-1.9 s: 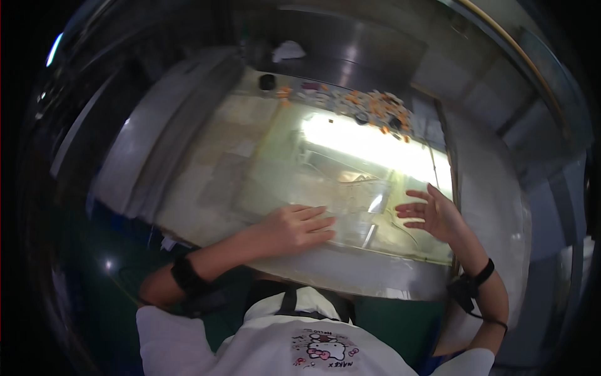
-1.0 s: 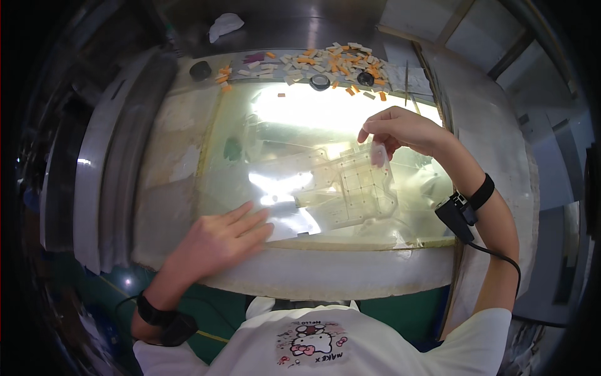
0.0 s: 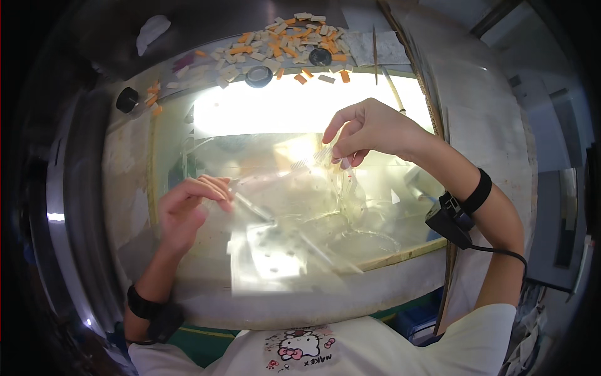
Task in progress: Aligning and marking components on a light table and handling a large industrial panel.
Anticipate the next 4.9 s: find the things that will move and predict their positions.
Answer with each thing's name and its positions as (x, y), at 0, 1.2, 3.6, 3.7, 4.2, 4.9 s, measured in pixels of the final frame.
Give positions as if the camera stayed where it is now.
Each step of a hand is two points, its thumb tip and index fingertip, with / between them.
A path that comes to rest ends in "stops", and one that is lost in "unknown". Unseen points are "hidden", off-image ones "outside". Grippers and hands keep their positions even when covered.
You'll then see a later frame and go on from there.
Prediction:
transparent printed circuit film: (286, 221) (233, 200) (263, 193) (261, 193) (264, 197) (249, 183)
thin wooden-handled brush: (375, 55) (285, 55) (304, 101) (312, 99) (309, 107) (326, 72)
left hand: (208, 212)/(222, 203) (194, 244)/(207, 225) (193, 259)/(201, 257) (190, 255)/(200, 254) (191, 264)/(199, 261) (165, 243)/(176, 239)
right hand: (335, 150)/(331, 142) (277, 62)/(270, 53) (283, 124)/(302, 113) (290, 115)/(312, 115) (292, 117)/(315, 122) (287, 94)/(317, 98)

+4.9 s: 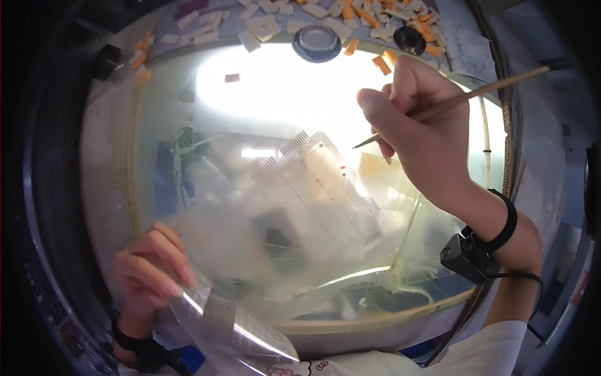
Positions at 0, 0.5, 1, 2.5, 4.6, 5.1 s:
transparent printed circuit film: (282, 221) (275, 245) (288, 253) (276, 247) (284, 245) (283, 246)
thin wooden-handled brush: (451, 103) (449, 123) (410, 198) (400, 188) (396, 185) (402, 187)
left hand: (170, 310)/(181, 293) (197, 335)/(208, 309) (225, 333)/(231, 318) (198, 328)/(197, 313) (208, 329)/(208, 316) (208, 327)/(208, 314)
right hand: (362, 101)/(410, 124) (334, 138)/(391, 147) (353, 184)/(387, 194) (347, 160)/(381, 175) (344, 165)/(376, 179) (348, 167)/(379, 181)

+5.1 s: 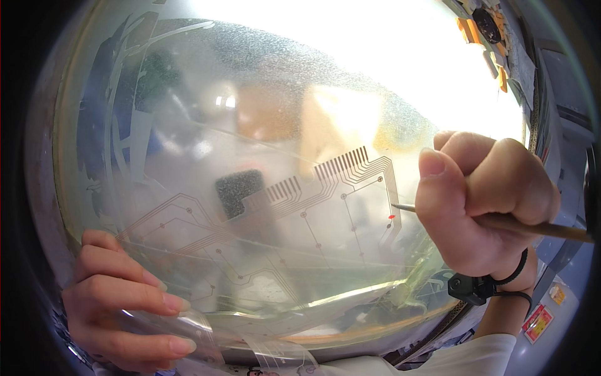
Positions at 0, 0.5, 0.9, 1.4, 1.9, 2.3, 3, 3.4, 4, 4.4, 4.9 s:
transparent printed circuit film: (282, 246) (281, 244) (272, 259) (272, 254) (269, 261) (286, 263) (301, 260) (305, 257) (304, 260) (303, 261) hidden
thin wooden-handled brush: (500, 221) (522, 176) (501, 25) (531, 37) (534, 36) (528, 228) (499, 253) (494, 251) (496, 254) (497, 255) hidden
left hand: (181, 367)/(178, 349) (182, 367)/(179, 348) (207, 347)/(226, 343) (207, 349)/(225, 346) (207, 353)/(224, 351) (209, 351)/(228, 351) (220, 369)/(220, 355) (225, 366)/(223, 349) (224, 368)/(220, 357) (222, 366)/(222, 357) unknown
right hand: (422, 164)/(470, 201) (502, 140)/(494, 146) (442, 9)/outside (443, 3)/outside (452, 4)/outside (472, 211)/(450, 211) (416, 205)/(455, 242) stops

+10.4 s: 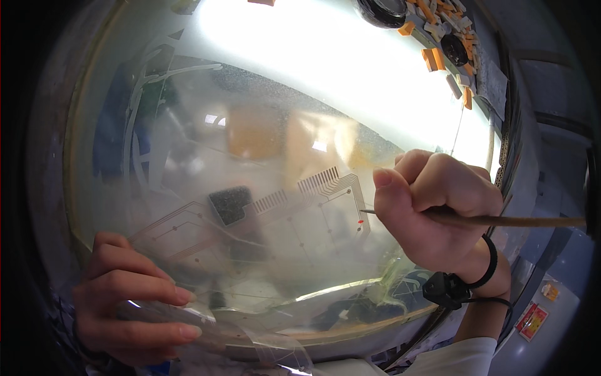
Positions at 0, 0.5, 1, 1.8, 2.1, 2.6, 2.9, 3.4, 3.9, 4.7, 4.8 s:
transparent printed circuit film: (269, 245) (270, 246) (270, 245) (270, 242) (269, 245) (265, 245) (265, 239) (258, 237) (257, 236) (263, 235) (264, 235)
thin wooden-handled brush: (471, 220) (472, 221) (472, 218) (468, 217) (472, 221) (492, 208) (484, 103) (505, 36) (501, 34) (481, 199) (478, 199)
left hand: (186, 353)/(191, 336) (187, 353)/(193, 337) (186, 352)/(191, 336) (187, 348)/(192, 331) (186, 352)/(192, 336) (179, 348)/(190, 336) (183, 328)/(203, 327) (184, 326)/(198, 323) (182, 327)/(197, 323) (174, 338)/(181, 333) (173, 340)/(178, 331)
right hand: (372, 183)/(422, 220) (373, 183)/(420, 219) (369, 185)/(418, 218) (365, 183)/(415, 216) (370, 182)/(419, 221) (427, 187)/(430, 199) (421, 28)/(435, 16) (403, 11)/(413, 11) (395, 12)/(410, 8) (388, 201)/(412, 189) (383, 206)/(416, 192)

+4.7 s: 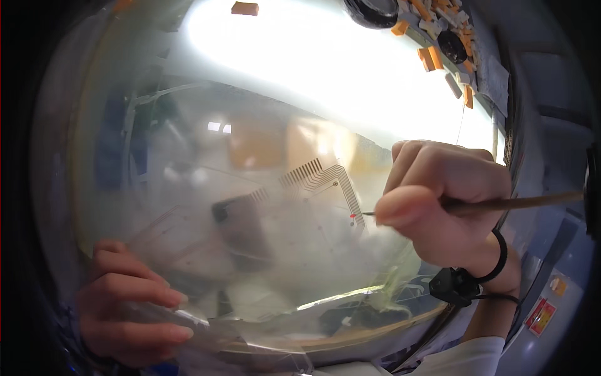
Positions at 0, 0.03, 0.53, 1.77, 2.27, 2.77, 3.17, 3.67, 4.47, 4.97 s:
transparent printed circuit film: (263, 244) (264, 244) (264, 245) (264, 247) (263, 246) (263, 245) (262, 244) (264, 245) (263, 244) (245, 252)
thin wooden-handled brush: (474, 207) (471, 208) (457, 221) (452, 220) (448, 217) (448, 188) (450, 190) (452, 197) (449, 196) (581, 133)
left hand: (179, 342)/(185, 337) (178, 344)/(183, 336) (174, 356)/(172, 335) (175, 357)/(172, 340) (171, 353)/(169, 336) (175, 354)/(170, 336) (171, 354)/(168, 337) (172, 355)/(170, 337) (172, 355)/(170, 337) (180, 349)/(182, 315)
right hand: (377, 212)/(404, 198) (372, 217)/(408, 201) (372, 175)/(418, 205) (377, 171)/(423, 196) (372, 170)/(418, 195) (416, 190)/(434, 169) (383, 153)/(430, 171) (388, 156)/(431, 181) (371, 155)/(425, 184) (527, 59)/(525, 113)

